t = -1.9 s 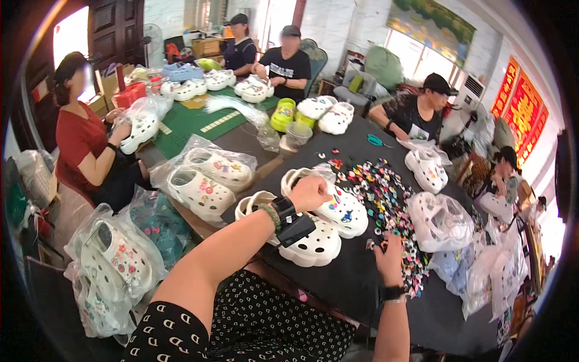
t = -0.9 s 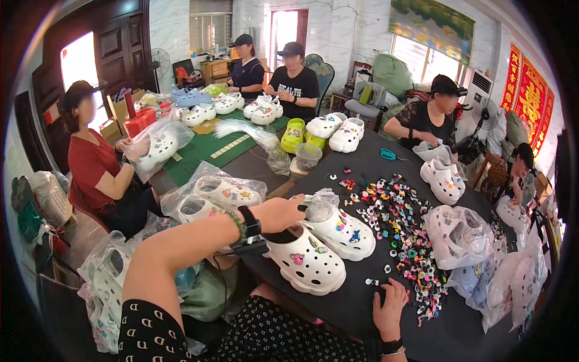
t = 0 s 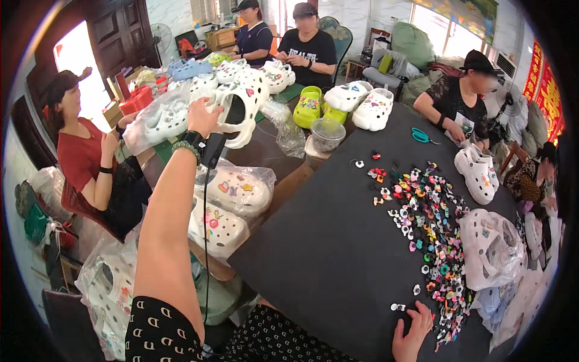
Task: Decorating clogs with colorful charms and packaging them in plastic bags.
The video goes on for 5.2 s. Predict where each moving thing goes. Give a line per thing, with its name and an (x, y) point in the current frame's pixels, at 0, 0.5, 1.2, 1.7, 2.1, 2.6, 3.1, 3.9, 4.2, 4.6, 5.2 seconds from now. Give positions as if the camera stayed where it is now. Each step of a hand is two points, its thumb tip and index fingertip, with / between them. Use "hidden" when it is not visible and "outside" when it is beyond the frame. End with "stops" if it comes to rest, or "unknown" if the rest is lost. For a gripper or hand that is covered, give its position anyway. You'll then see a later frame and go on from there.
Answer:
pair of white clogs with charms: (231, 102) (231, 131) stops
white clog with pink and rainbow charms: (217, 228) (214, 223) (257, 304) (357, 312) (353, 312) (353, 312) (353, 312) (347, 298) (344, 297) (339, 323) (320, 350)
white clog with yellow star charm: (235, 189) (227, 190) (294, 202) (395, 267) (389, 261) (389, 261) (389, 261) (385, 254) (378, 253) (369, 271) (359, 305)
clear plastic bag: (228, 205) (221, 205) (262, 219) (363, 283) (350, 268) (352, 271) (350, 264) (358, 262) (355, 263) (345, 288) (368, 316)
round red charm: hidden hidden (348, 360) (388, 329) (386, 329) (386, 329) (386, 329) (371, 307) (366, 306) (354, 339) outside
left hand: (219, 106)/(207, 100) (196, 168)/(185, 168) (226, 25)/(225, 36) (330, 224)/(328, 206) (286, 237)/(290, 239) (275, 233)/(277, 253) (254, 224)/(268, 214) (328, 262)/(355, 241) (322, 264)/(325, 254) (296, 300)/(303, 288) (277, 325)/(294, 320)
right hand: (403, 320)/(411, 310) (402, 321)/(411, 311) (394, 312)/(405, 303) (395, 313)/(404, 304) (395, 315)/(405, 304) (395, 315)/(404, 306) (390, 313)/(400, 304) (393, 313)/(402, 304) (394, 310)/(402, 303) (398, 325)/(399, 313) (424, 361)/(443, 330)

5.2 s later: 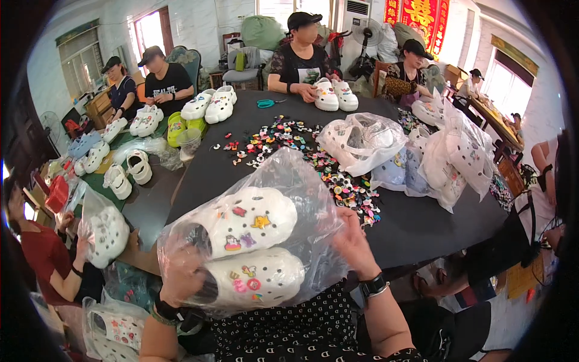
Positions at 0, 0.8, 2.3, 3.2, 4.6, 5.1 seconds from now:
white clog with pink and rainbow charms: (249, 279) (232, 241) (239, 225) stops
white clog with yellow star charm: (240, 224) (217, 189) stops
clear plastic bag: (262, 233) (402, 222) (296, 330) (314, 305) (310, 288) (241, 236)
round red charm: (253, 284) (226, 232) (254, 207) stops
small purple charm: (247, 240) (213, 194) (234, 177) stops
left hand: (202, 271)/(208, 259) (188, 239)/(180, 232) (277, 337)/(279, 338) (284, 315)/(285, 254) (292, 299)/(285, 268) (228, 242)/(223, 215)
right hand: (331, 239)/(334, 211) (469, 227)/(469, 226) (312, 324)/(287, 277) (322, 293)/(325, 287) (325, 283)/(302, 272) (306, 255)/(305, 238)

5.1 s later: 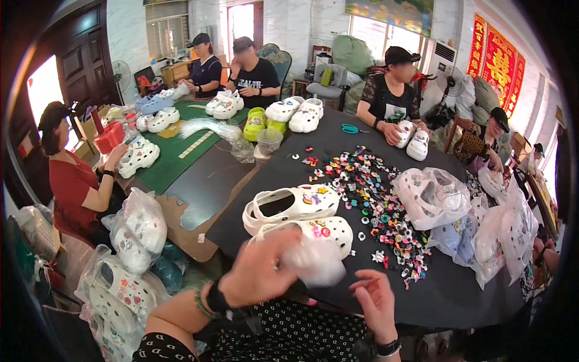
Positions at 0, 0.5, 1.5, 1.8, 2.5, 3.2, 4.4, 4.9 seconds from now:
clear plastic bag: (313, 261) (282, 201) (285, 196) stops
round red charm: (325, 232) (325, 232) (325, 232) (324, 231) (329, 250) (332, 254) (332, 246) (332, 243)
left hand: (297, 262)/(306, 236) (276, 210)/(276, 205) (280, 206)/(278, 198) (303, 229)/(309, 228) (318, 252)/(325, 244) (319, 260)/(327, 245) (320, 248)/(328, 242) (320, 252)/(328, 240)
right hand: (356, 293)/(360, 276) (375, 285)/(378, 279) (375, 285)/(377, 280) (376, 284)/(378, 279) (337, 278)/(351, 256) (332, 259)/(336, 249) (326, 258)/(335, 240) (330, 247)/(332, 243)

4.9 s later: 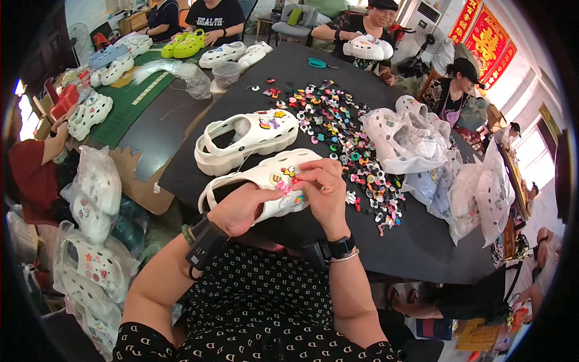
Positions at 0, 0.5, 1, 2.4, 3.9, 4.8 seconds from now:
white clog with pink and rainbow charms: (265, 186) (266, 186) (269, 179) (269, 182) (263, 172) (263, 172)
white clog with yellow star charm: (248, 138) (248, 138) (248, 138) (248, 138) (272, 123) (276, 131)
round red charm: (297, 180) (311, 156) hidden hidden hidden hidden
small purple charm: (273, 123) (273, 123) (273, 123) (273, 123) (286, 142) (292, 143)
left hand: (283, 191)/(292, 177) (286, 192)/(291, 181) (273, 163)/(280, 171) (274, 168)/(278, 175) (266, 135)/(251, 132) (276, 130)/(263, 138)
right hand: (294, 185)/(297, 180) (314, 156)/(314, 158) (334, 182)/(351, 166) (357, 183)/(363, 176) (278, 208)/(287, 183) (292, 153)/(291, 126)

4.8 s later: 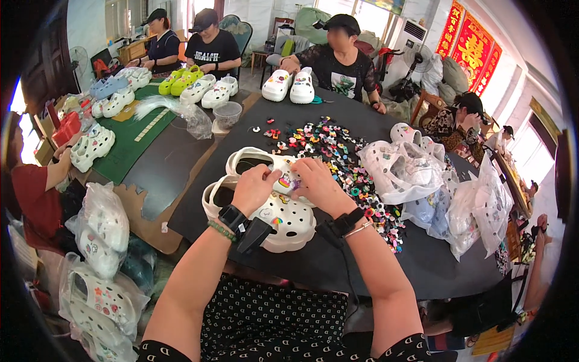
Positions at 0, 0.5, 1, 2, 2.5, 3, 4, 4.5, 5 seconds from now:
white clog with pink and rainbow charms: (270, 217) (270, 217) (270, 217) (270, 217) (270, 217) (264, 219) (140, 158) stops
white clog with yellow star charm: (279, 173) (281, 174) (280, 172) (272, 171) (273, 169) (278, 175) (137, 131) stops
small purple charm: (295, 185) (297, 180) (292, 177) (286, 175) (289, 179) hidden hidden hidden hidden
left hand: (279, 173)/(267, 180) (282, 170)/(270, 175) (281, 172)/(270, 176) (268, 169)/(257, 174) (265, 169)/(255, 175) (268, 205)/(256, 185) (180, 161)/(174, 147) (244, 219)/(237, 195) (249, 221)/(242, 202)
right hand: (295, 194)/(293, 168) (296, 193)/(297, 173) (293, 183)/(295, 177) (287, 170)/(287, 172) (285, 185)/(288, 181) (341, 245)/(343, 237) (348, 257)/(349, 251) (427, 235)/(439, 223) (477, 232)/(494, 226)

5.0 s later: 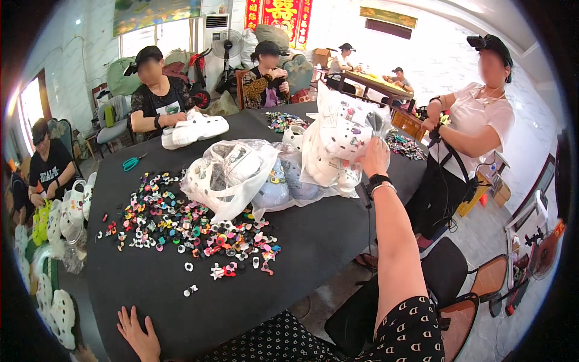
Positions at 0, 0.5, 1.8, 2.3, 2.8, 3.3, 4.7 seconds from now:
bagged pair of white clogs: (353, 125) (341, 171) (145, 302) (147, 304) (146, 308) (149, 304) (149, 313)
left hand: (147, 318)/(132, 307) (144, 318)/(132, 309) (193, 338)/(168, 323) (161, 342)/(159, 337) (161, 355)/(162, 356) (177, 355)/(188, 357) outside
right hand: (358, 158)/(373, 139) (341, 183)/(359, 167) (198, 331)/(175, 315) (193, 351)/(181, 341) (193, 350)/(182, 343) (202, 356)/(193, 351) outside

